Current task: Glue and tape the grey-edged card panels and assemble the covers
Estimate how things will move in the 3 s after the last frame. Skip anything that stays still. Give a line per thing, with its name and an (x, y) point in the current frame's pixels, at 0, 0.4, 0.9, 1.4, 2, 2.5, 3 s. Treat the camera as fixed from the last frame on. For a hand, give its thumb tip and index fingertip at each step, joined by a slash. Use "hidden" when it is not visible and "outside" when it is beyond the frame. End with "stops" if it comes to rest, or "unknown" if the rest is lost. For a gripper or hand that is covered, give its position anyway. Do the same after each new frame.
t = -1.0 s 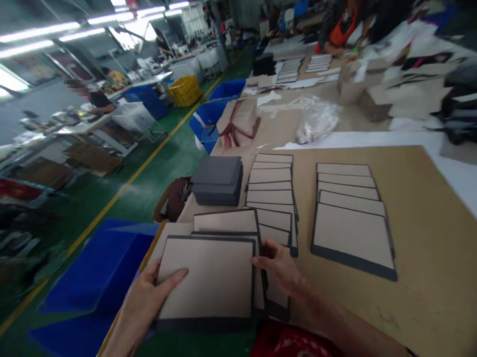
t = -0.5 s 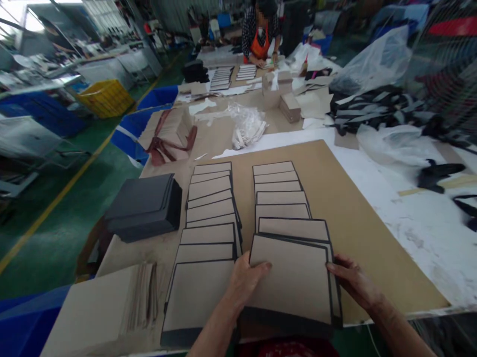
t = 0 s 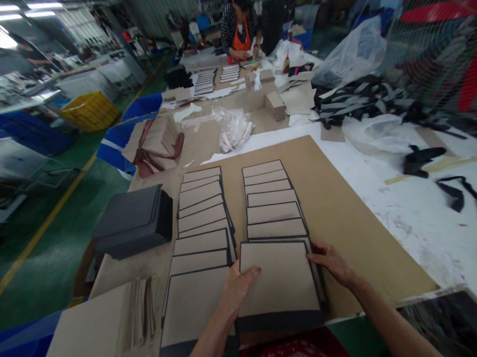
stack of grey-edged card panels: (279, 281) (282, 276) (297, 302) (297, 306) (296, 306) (298, 300) (288, 290)
left hand: (259, 267)/(256, 259) (260, 270)/(257, 263) (269, 288)/(266, 285) (261, 291)/(257, 288) (257, 289)/(247, 280) (257, 289)/(249, 279) (262, 292)/(256, 278)
right hand: (309, 254)/(301, 244) (312, 262)/(311, 252) (326, 285)/(324, 285) (326, 287)/(324, 286) (321, 288)/(322, 282) (322, 280)/(323, 274) (309, 271)/(312, 263)

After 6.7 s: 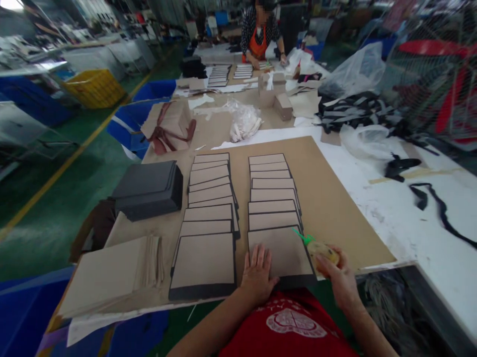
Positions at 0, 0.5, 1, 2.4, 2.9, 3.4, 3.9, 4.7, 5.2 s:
glue bottle with green nozzle: (322, 253) (319, 249) (322, 252) (303, 249) (281, 253) (268, 252) (273, 251) (303, 248) (266, 251)
right hand: (316, 253)/(324, 246) (316, 252)/(323, 244) (318, 254)/(325, 246) (303, 251)/(297, 242) (284, 258)/(274, 248) (270, 257)/(260, 250) (274, 255)/(265, 248) (303, 252)/(298, 243) (267, 255)/(260, 248)

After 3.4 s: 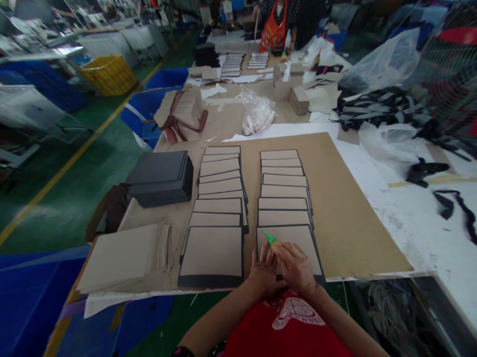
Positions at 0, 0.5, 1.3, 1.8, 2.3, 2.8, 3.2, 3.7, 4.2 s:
glue bottle with green nozzle: (279, 250) (284, 249) (316, 250) (277, 249) (289, 248) (315, 248) (307, 249) (308, 251) (318, 241)
right hand: (281, 256)/(271, 248) (285, 254)/(276, 246) (316, 253)/(310, 244) (278, 253)/(271, 245) (292, 253)/(285, 244) (315, 251)/(311, 243) (310, 256)/(303, 245) (308, 257)/(309, 251) (314, 244)/(318, 239)

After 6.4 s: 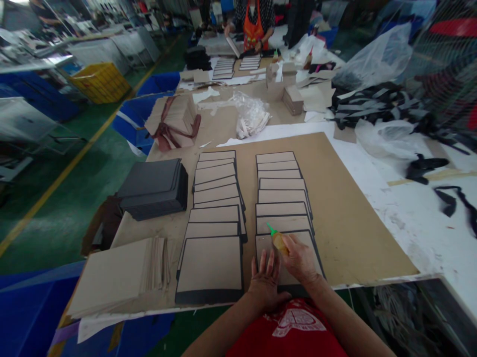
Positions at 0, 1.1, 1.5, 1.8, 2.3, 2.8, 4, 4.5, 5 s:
glue bottle with green nozzle: (280, 242) (310, 223) (287, 225) (270, 227) (306, 225) (285, 222) (281, 208) (279, 207) (291, 208)
left hand: (295, 297)/(281, 257) (289, 293)/(280, 257) (291, 295)/(280, 257) (295, 297)/(280, 257) (290, 294)/(280, 257) (285, 293)/(280, 258) (286, 293)/(280, 258) (283, 291)/(279, 261) (256, 204)/(260, 201)
right hand: (284, 246)/(280, 242) (310, 226)/(312, 227) (289, 228)/(288, 225) (275, 231)/(271, 227) (305, 228)/(307, 227) (286, 224)/(286, 223) (282, 209)/(282, 210) (278, 208)/(280, 209) (292, 209)/(293, 209)

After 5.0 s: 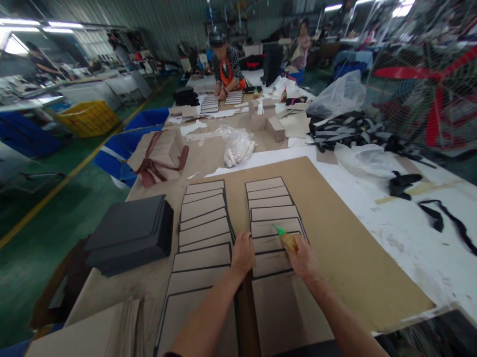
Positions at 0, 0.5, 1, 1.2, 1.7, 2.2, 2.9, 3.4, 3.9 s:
glue bottle with green nozzle: (288, 241) (304, 224) (288, 224) (274, 225) (289, 222) (289, 217) (289, 210) (279, 210) (263, 211)
left hand: (250, 240)/(254, 235) (249, 230)/(250, 229) (249, 231)/(251, 229) (249, 231)/(250, 229) (249, 231)/(250, 226) stops
right hand: (289, 243)/(291, 243) (304, 226)/(306, 226) (289, 226)/(289, 225) (277, 227)/(276, 225) (289, 224)/(290, 224) unknown

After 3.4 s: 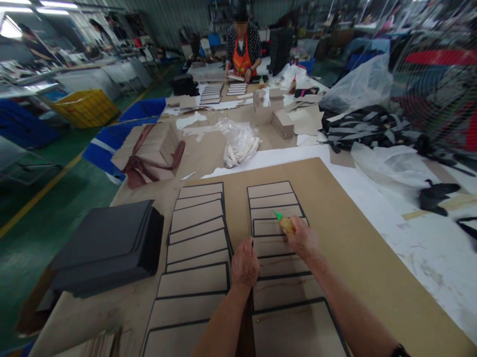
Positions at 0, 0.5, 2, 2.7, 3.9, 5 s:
glue bottle with green nozzle: (287, 225) (268, 227) (272, 213) (286, 209) (295, 193) (281, 196)
right hand: (285, 227)/(288, 228) (269, 228)/(270, 230) (273, 214)/(275, 215) (285, 213)/(288, 213) (291, 196)/(295, 196) (279, 198)/(282, 199)

